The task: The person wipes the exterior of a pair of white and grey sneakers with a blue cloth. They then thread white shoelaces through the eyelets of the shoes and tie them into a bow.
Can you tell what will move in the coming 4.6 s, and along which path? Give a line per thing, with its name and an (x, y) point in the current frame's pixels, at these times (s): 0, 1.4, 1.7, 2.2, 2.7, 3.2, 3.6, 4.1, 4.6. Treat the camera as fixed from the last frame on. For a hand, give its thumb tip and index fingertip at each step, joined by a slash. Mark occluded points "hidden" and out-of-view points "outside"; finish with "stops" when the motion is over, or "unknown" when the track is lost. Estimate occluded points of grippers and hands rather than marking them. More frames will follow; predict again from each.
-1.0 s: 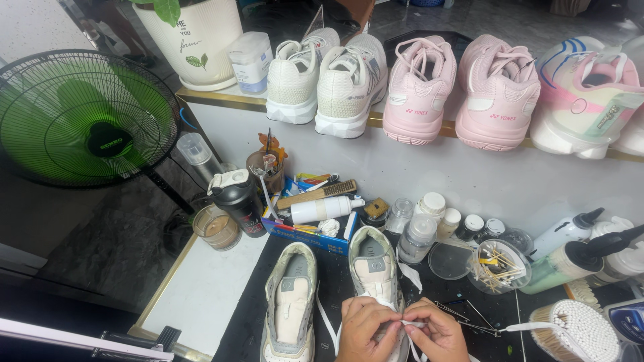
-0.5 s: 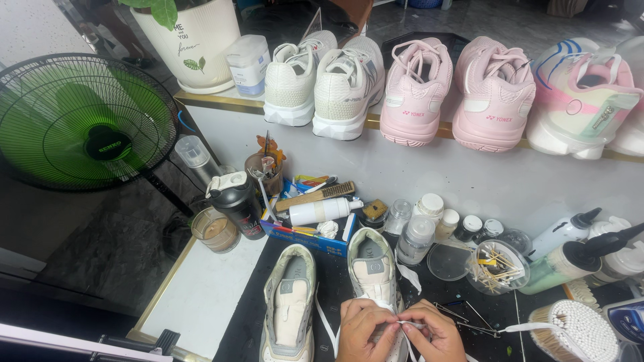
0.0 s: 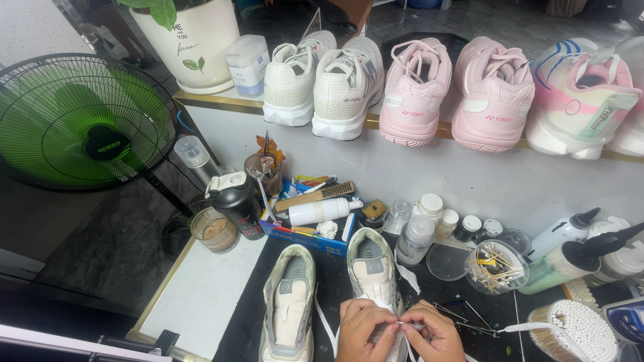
white shoelace: (399, 323) (400, 322) (400, 321) (399, 323) (396, 318) (400, 318) (401, 313) (402, 312) (400, 307)
left hand: (396, 326)/(392, 319) (397, 327)/(394, 322) (398, 327)/(393, 320) (397, 327)/(393, 321) (385, 312)/(381, 300) (387, 307)/(388, 296) (395, 310)/(395, 297) (394, 303)/(393, 294) (394, 293)/(393, 286)
right hand: (406, 328)/(403, 321) (406, 326)/(403, 321) (405, 328)/(403, 322) (406, 327)/(403, 321) (416, 310)/(415, 308) (407, 310)/(410, 307) (405, 312)/(410, 307) (407, 305)/(409, 301) (405, 300)/(409, 296)

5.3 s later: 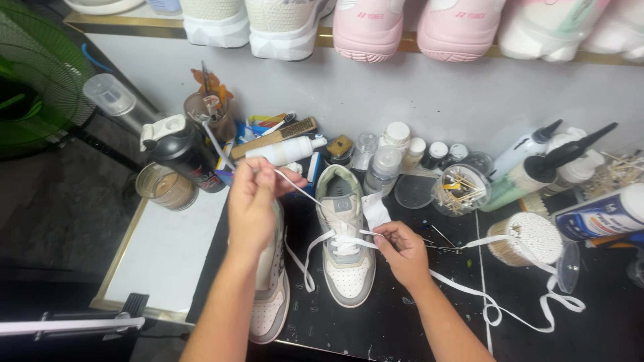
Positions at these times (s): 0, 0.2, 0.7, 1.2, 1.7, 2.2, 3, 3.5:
white shoelace: (344, 238) (344, 238) (357, 241) (349, 236) (341, 240) (342, 237) (344, 231) (344, 232)
left hand: (267, 167)/(274, 170) (256, 153)/(260, 152) (347, 234)/(346, 226) (335, 191)/(330, 188) (337, 189)/(332, 187) (329, 173)/(322, 173) (319, 161)/(315, 165) (322, 165)/(318, 168)
right hand: (375, 239)/(374, 232) (373, 241)/(373, 235) (379, 240)/(377, 234) (375, 240)/(373, 230) (363, 239)/(360, 232) (359, 235)/(362, 231) (353, 240)/(362, 227) (353, 242)/(362, 230)

